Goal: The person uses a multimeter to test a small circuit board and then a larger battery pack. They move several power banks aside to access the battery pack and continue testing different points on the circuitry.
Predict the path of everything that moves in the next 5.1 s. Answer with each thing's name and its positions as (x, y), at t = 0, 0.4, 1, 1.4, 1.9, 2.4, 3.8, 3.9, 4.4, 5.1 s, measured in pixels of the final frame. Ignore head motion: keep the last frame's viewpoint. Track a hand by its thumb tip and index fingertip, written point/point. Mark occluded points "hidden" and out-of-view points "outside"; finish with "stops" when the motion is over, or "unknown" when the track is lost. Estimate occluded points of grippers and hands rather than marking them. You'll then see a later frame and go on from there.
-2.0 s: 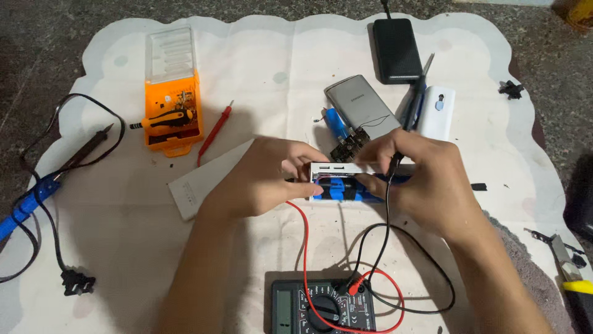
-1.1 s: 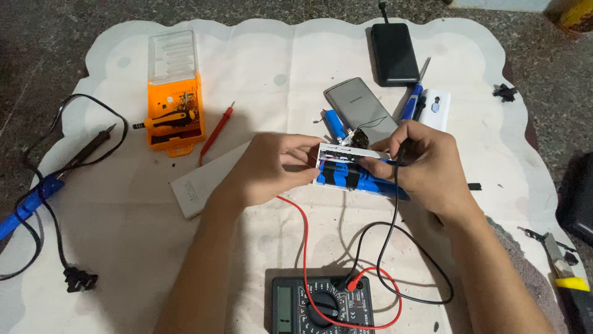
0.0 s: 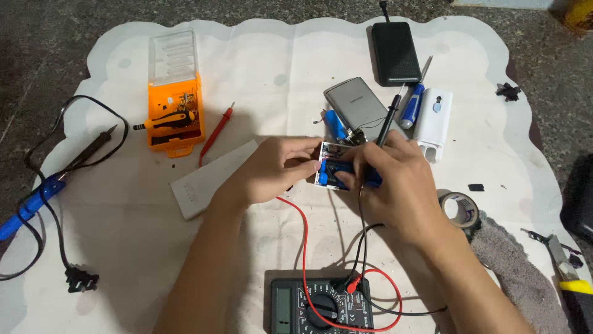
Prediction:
open white power bank with blue battery cells: (357, 173) (354, 175) (355, 178) (365, 177) (364, 176) (361, 177) (355, 192) (355, 192) (354, 193) (343, 193)
black multimeter probe: (388, 119) (383, 122) (381, 124) (380, 138) (380, 158) (367, 171) (508, 128) (511, 129) (482, 142) (482, 142)
left hand: (317, 169)/(330, 147) (318, 167)/(328, 146) (323, 172)/(331, 149) (321, 171)/(325, 151) (320, 164)/(326, 154) (321, 165)/(326, 160) (324, 175)/(319, 166) (322, 173)/(318, 166) (309, 175)/(310, 162) (307, 179)/(310, 163)
right hand: (342, 178)/(364, 175) (344, 178)/(367, 178) (345, 179)/(370, 179) (393, 138)/(378, 146) (365, 142)/(359, 168) (354, 157)/(351, 171) (501, 123)/(488, 108) (490, 120)/(478, 109) (482, 119)/(467, 111) (347, 186)/(341, 170)

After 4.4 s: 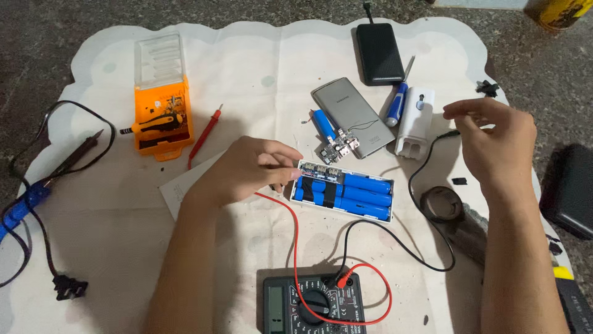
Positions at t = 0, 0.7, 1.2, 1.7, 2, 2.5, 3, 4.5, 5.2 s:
left hand: (297, 176)/(298, 163) (295, 180)/(298, 164) (295, 177)/(296, 165) (295, 179)/(296, 177) (295, 180)/(297, 176) (300, 180)/(303, 173) (302, 177)/(309, 172) (299, 182)/(302, 178) (299, 183)/(303, 174)
right hand: (463, 117)/(449, 109) (335, 185)/(328, 170) (317, 216)/(324, 182) (316, 218)/(319, 184) (318, 209)/(319, 182) (327, 195)/(324, 177) (329, 196)/(327, 180) (332, 191)/(316, 171) (320, 191)/(314, 177)

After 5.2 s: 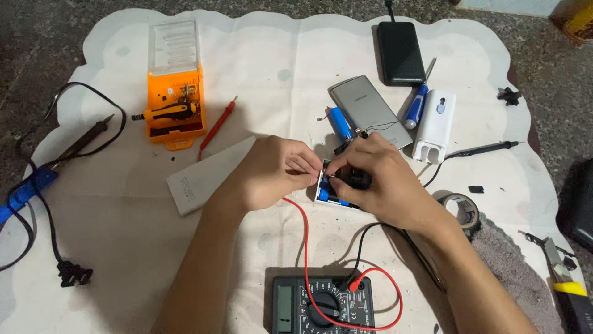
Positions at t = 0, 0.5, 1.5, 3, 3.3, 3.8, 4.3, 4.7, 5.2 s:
open white power bank with blue battery cells: (357, 188) (357, 193) (355, 192) (350, 193) (352, 193) (353, 193) (355, 190) (358, 192) (369, 192)
left hand: (314, 178)/(317, 169) (321, 173)/(315, 175) (315, 163)/(310, 164) (318, 182)/(313, 171) (320, 182)/(316, 174) stops
right hand: (335, 187)/(330, 173) (333, 179)/(332, 169) (335, 176)/(332, 165) (337, 188)/(326, 170) (336, 181)/(330, 167) (332, 181)/(331, 165) (331, 185)/(330, 167) (332, 185)/(330, 170) (405, 133)/(397, 123)

